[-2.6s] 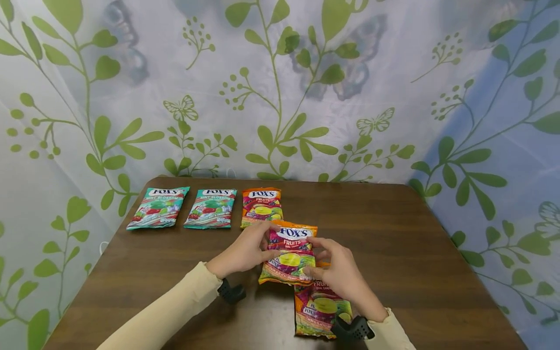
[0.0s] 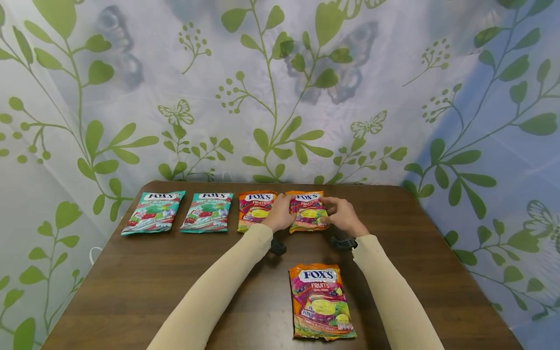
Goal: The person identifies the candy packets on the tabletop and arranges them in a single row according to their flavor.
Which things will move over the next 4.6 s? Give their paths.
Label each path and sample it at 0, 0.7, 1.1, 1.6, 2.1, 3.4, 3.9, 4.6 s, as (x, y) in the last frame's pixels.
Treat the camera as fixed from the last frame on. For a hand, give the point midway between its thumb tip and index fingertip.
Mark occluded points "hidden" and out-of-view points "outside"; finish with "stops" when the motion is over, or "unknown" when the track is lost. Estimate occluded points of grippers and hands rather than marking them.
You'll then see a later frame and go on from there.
left hand: (301, 205) (301, 207) (302, 207) (302, 208) (303, 208) (301, 257) (299, 276) (305, 286)
right hand: (325, 209) (325, 211) (326, 212) (327, 214) (331, 212) (344, 268) (343, 285) (339, 292)

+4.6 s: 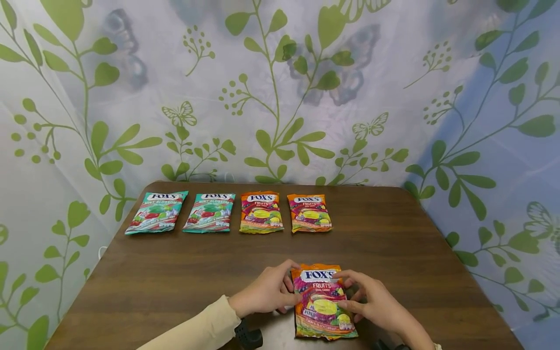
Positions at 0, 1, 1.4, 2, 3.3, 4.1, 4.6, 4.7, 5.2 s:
orange Fox's Fruits candy packet: (323, 301) (323, 300) (323, 300) (327, 294) (348, 244) (356, 216) stops
left hand: (307, 286) (311, 296) (311, 296) (316, 290) (338, 240) (349, 213) stops
right hand: (341, 292) (340, 294) (339, 293) (344, 288) (367, 242) (375, 215) stops

